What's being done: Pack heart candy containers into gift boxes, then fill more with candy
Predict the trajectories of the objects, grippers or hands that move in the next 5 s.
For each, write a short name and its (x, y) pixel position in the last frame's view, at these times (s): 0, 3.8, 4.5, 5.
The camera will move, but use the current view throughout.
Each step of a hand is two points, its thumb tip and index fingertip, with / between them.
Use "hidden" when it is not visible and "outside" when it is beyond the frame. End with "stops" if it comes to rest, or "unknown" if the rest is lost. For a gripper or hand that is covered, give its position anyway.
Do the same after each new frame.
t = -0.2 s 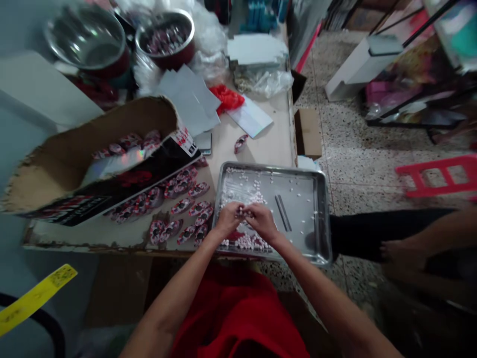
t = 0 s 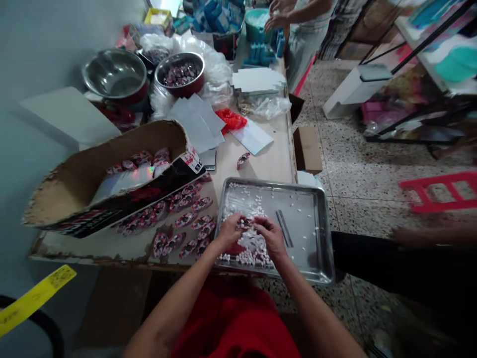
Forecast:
large open cardboard box: (116, 181) outside outside outside
stack of holographic sheets: (125, 183) (432, 155) outside outside
right hand: (257, 224)/(255, 219) outside outside outside

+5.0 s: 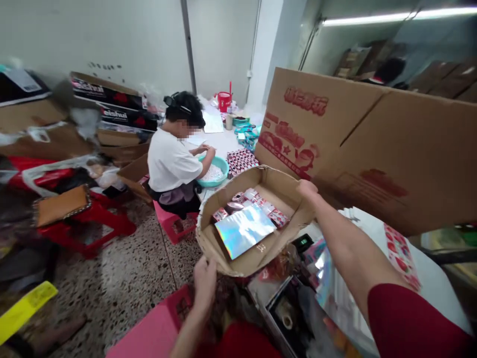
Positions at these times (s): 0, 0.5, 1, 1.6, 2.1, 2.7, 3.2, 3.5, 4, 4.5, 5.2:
large open cardboard box: (255, 219) (265, 215) (270, 206) stops
pink heart candy container: hidden hidden (256, 209) (211, 185) (209, 183) (215, 182) (208, 179) (208, 176) (214, 181) (211, 179) (216, 200)
stack of holographic sheets: (244, 229) (269, 206) stops
left hand: (219, 254)/(220, 257) (229, 219)/(221, 214) (229, 183)/(231, 184) (212, 178)/(209, 179) (206, 181)/(207, 177) (212, 181)/(214, 176) (208, 177)/(206, 173) (207, 175)/(205, 171) (213, 179)/(213, 174) (211, 178)/(210, 174) (217, 195)/(217, 192)
right hand: (300, 189)/(300, 185) (287, 205)/(286, 202) (257, 208)/(254, 201) (223, 174)/(221, 174) (212, 174)/(214, 177) (216, 160)/(215, 162) (214, 182)/(216, 178) (209, 185)/(212, 183) (215, 160)/(216, 164) (217, 166)/(218, 167) (261, 202)/(261, 195)

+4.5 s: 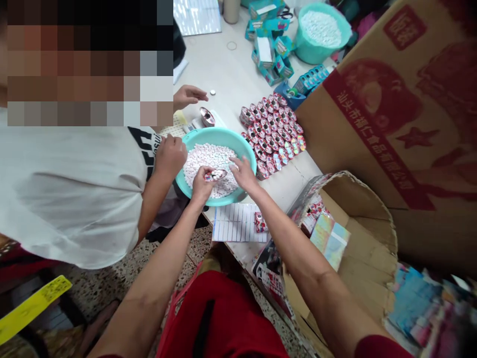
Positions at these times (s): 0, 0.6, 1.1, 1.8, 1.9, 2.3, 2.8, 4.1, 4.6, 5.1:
pink heart candy container: (216, 175) (233, 220) (236, 223) stops
pink heart candy container: hidden (306, 210) (250, 225) (212, 185) (215, 180) (222, 177) (214, 177) (215, 177) (220, 172) (264, 191)
left hand: (219, 181)/(215, 172) (240, 226)/(238, 217) (248, 235)/(235, 203) (216, 191)/(211, 182) (216, 187)/(213, 177) (224, 183)/(222, 173) (220, 181)/(213, 173) (219, 180)/(215, 172) (230, 177)/(219, 167) (275, 194)/(264, 187)
right hand: (230, 162)/(232, 162) (306, 219)/(304, 203) (259, 236)/(261, 225) (219, 174)/(220, 172) (225, 162)/(228, 165) (234, 148)/(233, 160) unknown

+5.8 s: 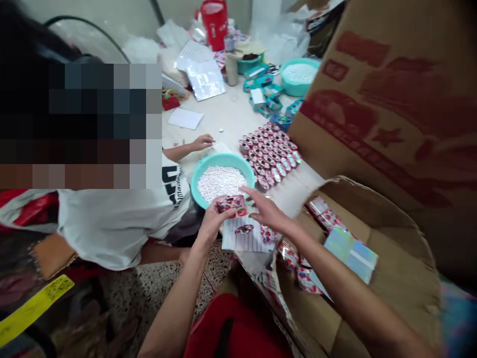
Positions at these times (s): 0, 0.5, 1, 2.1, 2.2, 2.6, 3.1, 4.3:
pink heart candy container: (232, 206) (203, 194) (222, 190) (216, 188) (215, 189) (218, 188) (219, 187) (289, 193)
left hand: (236, 211)/(229, 201) (210, 196)/(202, 190) (223, 194)/(220, 189) (220, 191)/(214, 186) (218, 192)/(213, 188) (221, 192)/(219, 186) (225, 190)/(217, 184) (282, 202)/(287, 187)
right hand: (248, 210)/(239, 192) (212, 195)/(214, 189) (232, 171)/(230, 173) (231, 205)/(228, 198) (231, 204)/(228, 199) (224, 185)/(218, 183) (246, 187)/(243, 183) (332, 209)/(330, 202)

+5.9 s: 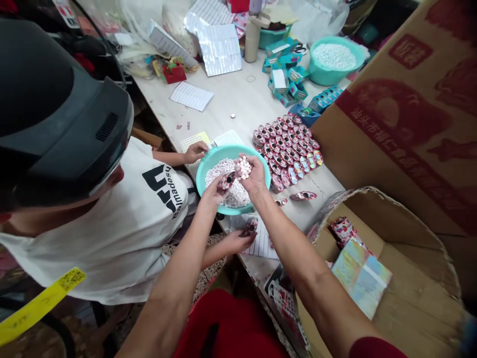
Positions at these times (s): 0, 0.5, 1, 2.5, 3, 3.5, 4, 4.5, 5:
pink heart candy container: (275, 238) (275, 238) (275, 238) (275, 238) (275, 238) (275, 238) (232, 225) (234, 234) (233, 219)
pink heart candy container: (281, 202) (281, 202) (281, 202) (281, 202) (281, 202) (281, 202) (281, 202) (275, 204) (273, 210)
pink heart candy container: (228, 180) (228, 186) (216, 176) (230, 183) (229, 189) (237, 186) (264, 222) (270, 228) (270, 228)
left hand: (225, 173)/(224, 176) (227, 176)/(228, 177) (215, 170)/(220, 169) (232, 182)/(232, 179) unknown
right hand: (245, 153)/(242, 155) (235, 162)/(231, 176) (229, 202)/(224, 189) (244, 181)/(234, 177) (228, 187)/(225, 184) (241, 188)/(239, 181) (269, 230)/(265, 227) (279, 202)/(274, 195) (277, 213)/(275, 210)

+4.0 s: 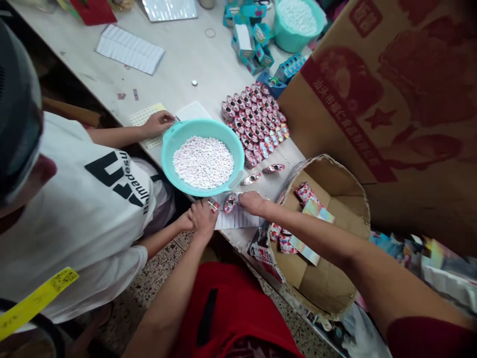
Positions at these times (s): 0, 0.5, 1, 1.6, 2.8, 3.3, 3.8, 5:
pink heart candy container: (212, 206) (216, 215) (212, 200) (213, 204) (203, 169) (206, 168) (193, 162) (199, 167)
pink heart candy container: (252, 179) (254, 181) (251, 186) (253, 164) stops
pink heart candy container: (274, 168) (274, 168) (274, 168) (259, 185) stops
left hand: (217, 207)/(209, 199) (219, 221)/(216, 210) (218, 203)/(209, 195) (217, 209)/(209, 201) (203, 175)/(201, 167) (208, 170)/(207, 163) (199, 166)/(191, 158) (199, 170)/(197, 163)
right hand: (247, 205)/(243, 202) (254, 177)/(249, 171) (253, 187)/(251, 186) (264, 188)/(261, 181) (212, 143)/(212, 148) (223, 138)/(214, 151) (212, 186)/(205, 170) (218, 140)/(209, 149)

